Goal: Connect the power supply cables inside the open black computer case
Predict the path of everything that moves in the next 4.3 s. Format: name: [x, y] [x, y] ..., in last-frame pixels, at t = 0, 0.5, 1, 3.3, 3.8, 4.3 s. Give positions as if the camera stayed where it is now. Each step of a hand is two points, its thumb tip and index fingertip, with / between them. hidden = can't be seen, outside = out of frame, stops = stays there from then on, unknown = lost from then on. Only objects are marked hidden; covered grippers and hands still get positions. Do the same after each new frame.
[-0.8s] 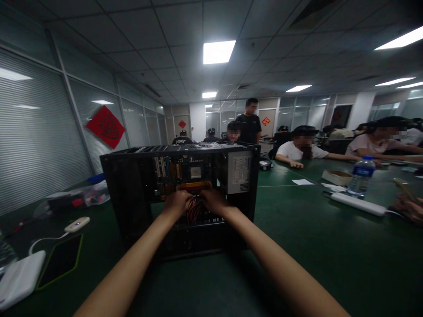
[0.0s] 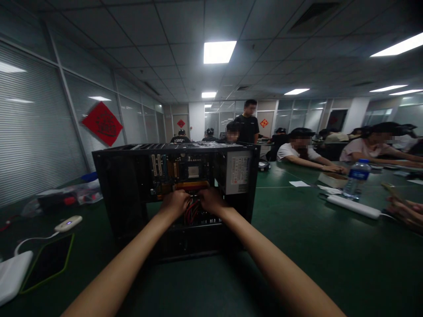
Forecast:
open black computer case: [180, 201] [180, 201] [181, 202] [272, 204] [267, 201] [263, 198]
multicolored cable bundle with black connector: [192, 209] [193, 210] [186, 201] stops
right hand: [202, 199]/[197, 200] [202, 198]/[198, 200] [197, 202]/[197, 206] [274, 195]/[270, 199] unknown

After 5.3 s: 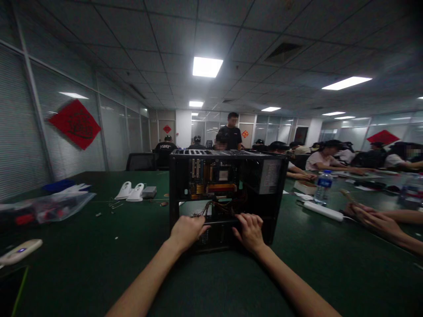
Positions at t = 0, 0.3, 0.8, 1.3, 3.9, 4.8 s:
open black computer case: [227, 201] [199, 204] [162, 212] [164, 209] stops
multicolored cable bundle with black connector: [223, 210] [223, 210] [223, 210] [223, 210] [208, 205] [220, 196]
yellow and red cable with white connectors: hidden hidden hidden hidden [158, 251] [150, 260]
left hand: [207, 227]/[200, 224] [180, 231]/[175, 231] [151, 229]/[145, 234] [153, 214]/[153, 217] [173, 210]/[175, 208] [139, 173]/[140, 166]
right hand: [235, 224]/[236, 216] [211, 230]/[213, 219] [186, 238]/[186, 227] [187, 240]/[186, 226] [198, 175]/[198, 176] [208, 175]/[208, 172]

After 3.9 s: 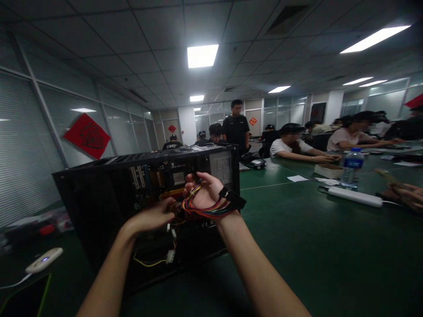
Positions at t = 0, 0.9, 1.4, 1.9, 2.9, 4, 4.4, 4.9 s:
multicolored cable bundle with black connector: [211, 204] [224, 194] [224, 192] [222, 194] [216, 198] [211, 204] [214, 201] [216, 200]
yellow and red cable with white connectors: [162, 258] [146, 274] [145, 277] [155, 271] [148, 264] [149, 257] stops
left hand: [175, 213]/[177, 210] [126, 180]/[129, 172] [140, 185]/[140, 183] [142, 242]/[149, 231] [149, 212]/[151, 211] [135, 260]/[144, 244] [143, 247]/[148, 238] [140, 254]/[148, 245]
right hand: [195, 174]/[194, 175] [205, 172]/[204, 170] [205, 171]/[206, 172] [203, 171]/[206, 172] [197, 176]/[201, 177] [193, 178]/[196, 180] [196, 177]/[200, 178] [198, 176]/[201, 177]

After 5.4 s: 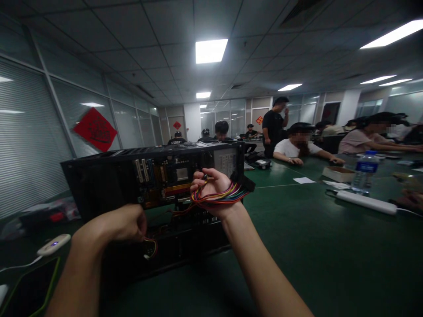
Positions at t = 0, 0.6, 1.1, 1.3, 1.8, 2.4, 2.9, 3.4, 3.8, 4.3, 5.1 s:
multicolored cable bundle with black connector: [220, 195] [216, 197] [191, 207] [188, 204] [168, 189] [185, 196] [186, 194] [185, 196] [184, 197] [184, 195] [180, 206]
left hand: [136, 238]/[142, 237] [146, 217]/[149, 213] [200, 220]/[204, 195] [196, 210]/[202, 197] [162, 176]/[156, 167] [183, 195]/[180, 173] [180, 192]/[180, 171] [175, 192]/[179, 173] [174, 189]/[179, 173] [174, 187]/[182, 166] [174, 190]/[183, 185]
right hand: [202, 171]/[206, 173] [198, 172]/[202, 174] [182, 180]/[182, 185] [179, 185]/[179, 189] [178, 186]/[171, 182] [187, 181]/[183, 168] [189, 180]/[182, 166] [188, 181]/[182, 168] [187, 181]/[181, 169] [188, 177]/[180, 170] [186, 189]/[177, 183]

